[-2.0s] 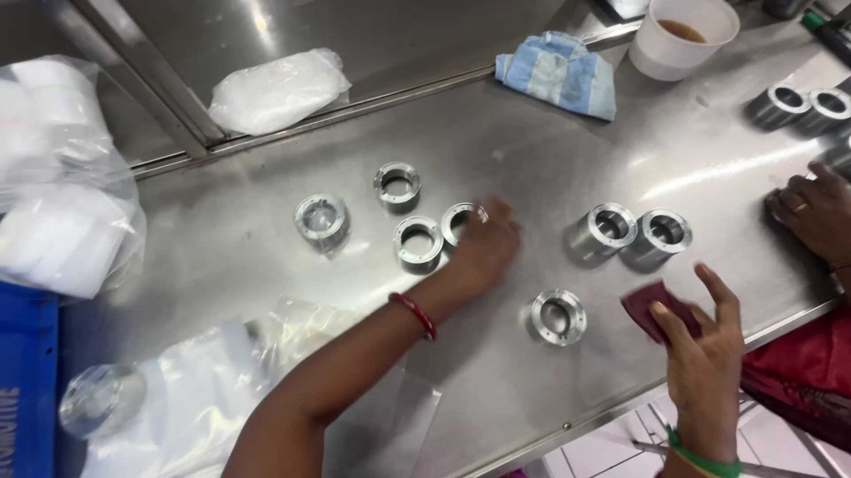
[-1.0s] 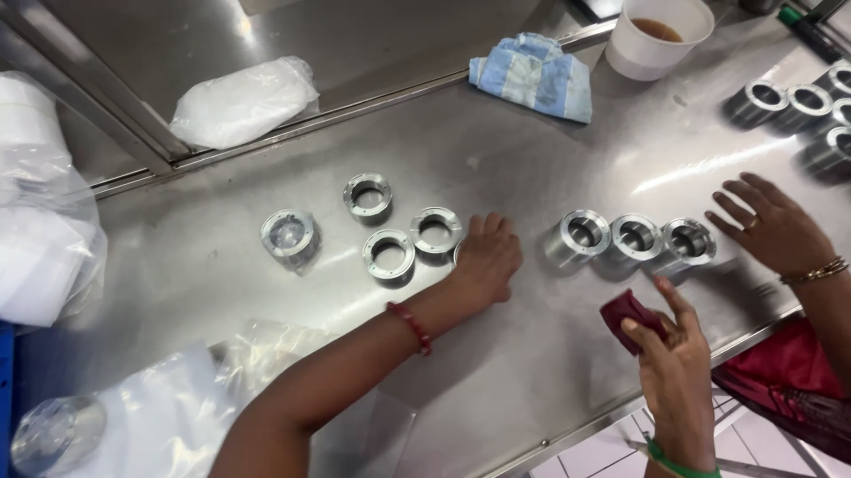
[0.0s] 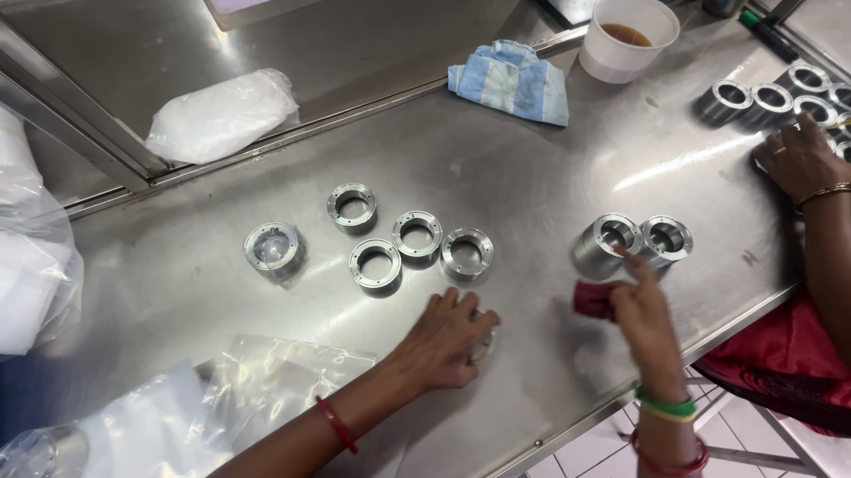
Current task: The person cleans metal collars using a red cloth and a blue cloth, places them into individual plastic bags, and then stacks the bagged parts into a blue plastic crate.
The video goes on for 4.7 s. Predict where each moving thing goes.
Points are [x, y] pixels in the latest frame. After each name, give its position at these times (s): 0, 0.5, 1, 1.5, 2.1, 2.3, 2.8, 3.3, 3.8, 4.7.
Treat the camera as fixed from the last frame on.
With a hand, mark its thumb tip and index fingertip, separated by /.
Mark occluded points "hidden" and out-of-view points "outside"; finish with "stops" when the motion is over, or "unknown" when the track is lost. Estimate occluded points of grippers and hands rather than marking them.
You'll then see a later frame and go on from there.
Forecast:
red cloth: [596, 300] [579, 303] [536, 358] [602, 318] [619, 317] [605, 330] [554, 349] [515, 356] [555, 296] [522, 316]
metal collar: [416, 238] [416, 238] [416, 238] [416, 238] [416, 238] [363, 208] [309, 194] stops
metal collar: [467, 254] [467, 254] [467, 254] [467, 254] [437, 193] [385, 168] [333, 148] stops
metal collar: [479, 343] [286, 293] stops
metal collar: [609, 243] [589, 251] [520, 339] [489, 353] [478, 233] [427, 208] [355, 185] stops
metal collar: [662, 243] [662, 243] [662, 243] [662, 243] [662, 243] [596, 285] [497, 331] [481, 351] [372, 261] [360, 251]
metal collar: hidden hidden [588, 243] [588, 243] [588, 243] [588, 243] [588, 243] [588, 243] [570, 253] [487, 317]
left hand: [469, 371]/[495, 325] [506, 312]/[518, 277] [540, 331]/[520, 324] [488, 382]/[504, 327] [496, 251]/[479, 205] [446, 219]/[422, 180] [487, 368]/[519, 310] [498, 381]/[488, 310] [419, 283]/[423, 237] [488, 342]/[500, 289]
right hand: [612, 295]/[613, 253] [594, 280]/[593, 248] [535, 352]/[524, 290] [621, 315]/[602, 272] [641, 308]/[631, 267] [624, 313]/[602, 277] [564, 345]/[530, 318] [513, 338]/[497, 279] [573, 278]/[570, 249] [531, 311]/[517, 266]

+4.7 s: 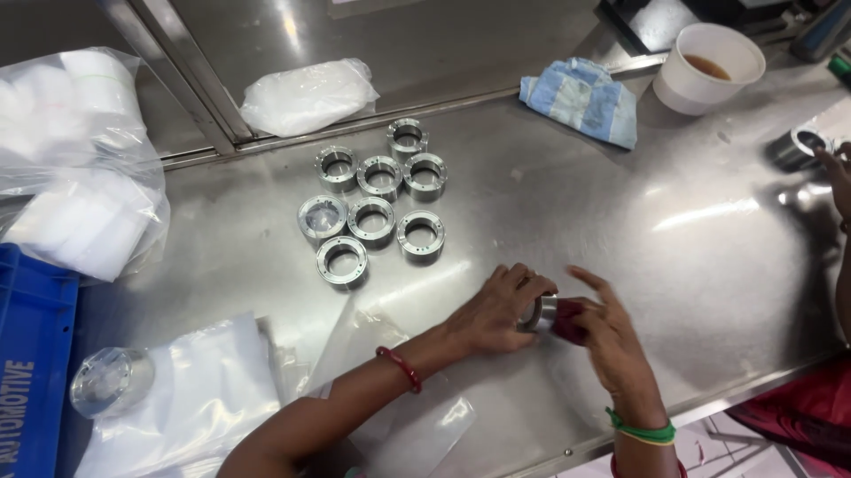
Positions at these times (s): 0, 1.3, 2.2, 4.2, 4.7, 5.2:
red cloth: [570, 320] [608, 318] [612, 305] [624, 302] [633, 308] [646, 315]
metal collar: [420, 235] [399, 202] [388, 194] stops
metal collar: [539, 313] [454, 199] [433, 188] stops
clear plastic bag: [392, 392] [392, 392] [358, 402] [210, 412] stops
left hand: [533, 341]/[553, 289] [467, 219]/[483, 188] [326, 318]/[313, 308] [195, 394]/[180, 342] [143, 392]/[100, 361] [215, 376]/[205, 362]
right hand: [581, 316]/[571, 271] [627, 324]/[635, 281] [625, 318]/[636, 283] [643, 304]/[647, 296] unknown

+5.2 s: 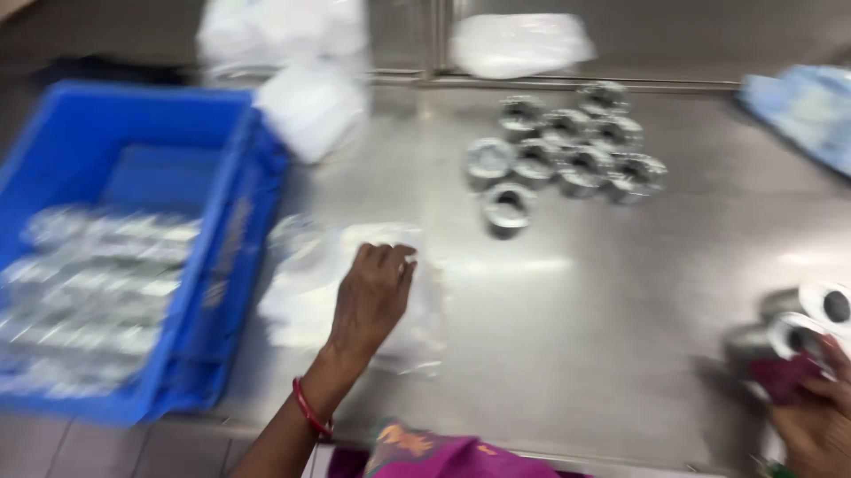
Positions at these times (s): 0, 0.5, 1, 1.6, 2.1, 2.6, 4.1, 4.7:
red cloth: outside outside outside outside outside outside [727, 391] [739, 372]
metal collar: [778, 343] [778, 343] [778, 343] [778, 343] [778, 343] [778, 343] [778, 343] [772, 365]
metal collar: [818, 305] [818, 305] [818, 305] [818, 305] [786, 306] [627, 327] [642, 185] [642, 185]
metal collar: hidden outside outside outside outside [685, 302] [690, 307] [692, 311]
clear plastic bag: [392, 299] [393, 263] stops
left hand: [415, 270]/[412, 255] [724, 356]/[755, 330] outside outside outside [636, 374]/[689, 300] [659, 347]/[690, 301] [643, 341]/[663, 289]

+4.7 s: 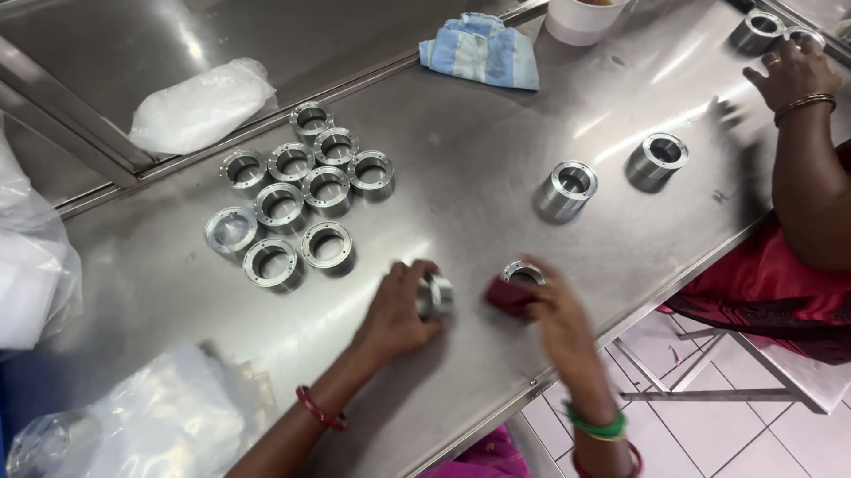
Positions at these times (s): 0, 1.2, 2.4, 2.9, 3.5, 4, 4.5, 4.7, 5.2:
red cloth: [512, 296] [556, 237] [524, 272] [523, 310] [489, 315] [564, 213] [515, 277] [497, 297] [531, 297]
metal collar: [523, 279] [475, 266] [388, 213] stops
metal collar: [327, 247] [327, 247] [327, 247] [327, 247] [327, 247] [327, 247] [287, 223] [282, 215] [284, 201]
metal collar: [433, 296] [348, 197] stops
metal collar: [568, 190] [569, 187] [437, 314] [297, 291] [297, 291] [297, 291] [261, 269] [249, 261] [262, 247]
metal collar: [657, 159] [657, 159] [657, 159] [472, 287] [449, 318] [368, 275] [338, 250] [319, 246] [314, 236]
metal collar: hidden hidden [561, 173] [561, 173] [561, 173] [573, 176] [505, 233] [487, 255] [439, 311]
left hand: [444, 319]/[432, 267] [476, 293]/[481, 246] [451, 337]/[444, 284] [462, 325]/[459, 253] [479, 354]/[464, 286] [404, 288]/[381, 247] [369, 266]/[362, 229] [351, 265]/[336, 221] [457, 362]/[474, 289]
right hand: [533, 312]/[523, 265] [576, 234]/[573, 193] [534, 262]/[523, 231] [541, 294]/[516, 264] [493, 302]/[465, 256] [581, 195]/[573, 172] [530, 266]/[510, 232] [513, 286]/[490, 254] [533, 296]/[527, 258]

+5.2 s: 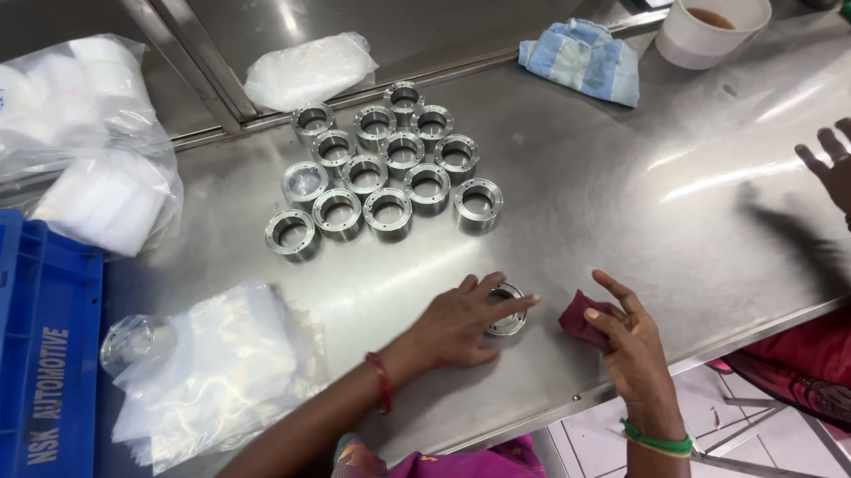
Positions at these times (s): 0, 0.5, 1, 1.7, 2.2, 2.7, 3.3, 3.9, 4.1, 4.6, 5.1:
red cloth: [585, 320] [494, 334] [586, 321] [597, 299] [595, 304] [612, 301] [606, 281] [545, 332] [564, 332] [483, 373] [433, 359]
metal collar: [503, 309] [507, 334] [480, 299] [442, 225] [430, 222] [443, 222] [436, 226] stops
metal collar: hidden hidden hidden hidden hidden [774, 144] [774, 144] [501, 305] [473, 325] [457, 370] [451, 350]
left hand: [500, 366]/[531, 298] [518, 341]/[503, 319] [485, 326]/[490, 276] [468, 252]/[441, 192] [502, 216]/[500, 169] [493, 249]/[505, 227] [477, 276]/[493, 259] [494, 329]/[513, 260] [480, 350]/[484, 309] [474, 375]/[459, 330] [474, 375]/[451, 316]
right hand: [589, 319]/[589, 280] [527, 352]/[524, 285] [592, 328]/[592, 279] [598, 298]/[605, 284] [594, 299]/[599, 287] [602, 305]/[607, 283] [589, 275]/[601, 220] [544, 328]/[525, 284] [560, 330]/[576, 281] [475, 374]/[456, 300] [475, 356]/[449, 295]

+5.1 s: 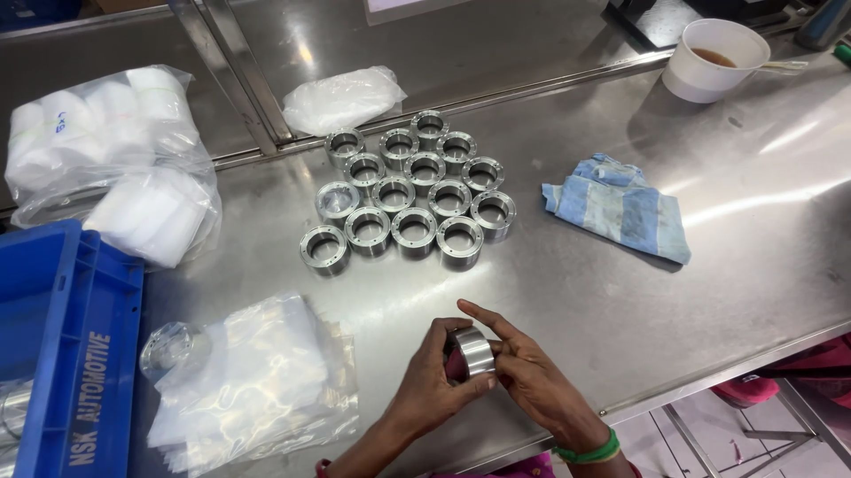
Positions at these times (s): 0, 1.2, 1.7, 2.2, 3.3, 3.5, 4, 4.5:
red cloth: [456, 361] [543, 153] [538, 142] stops
blue striped cloth: [617, 208] [617, 208] [582, 259] [563, 303] [477, 311] [473, 313] [449, 344] [402, 324]
metal collar: [471, 356] [353, 276] stops
left hand: [491, 386]/[468, 329] [367, 312]/[366, 306] [421, 345]/[423, 335] [469, 346]/[470, 338] [422, 322]/[453, 298] [461, 344]/[462, 300] [437, 320]/[448, 320] [411, 295]/[424, 301]
right hand: [492, 368]/[465, 309] [556, 155]/[555, 130] [562, 251]/[574, 219] [522, 313]/[536, 267] [460, 364]/[467, 304] [494, 338]/[494, 296] [460, 376]/[440, 335] [487, 326]/[481, 305]

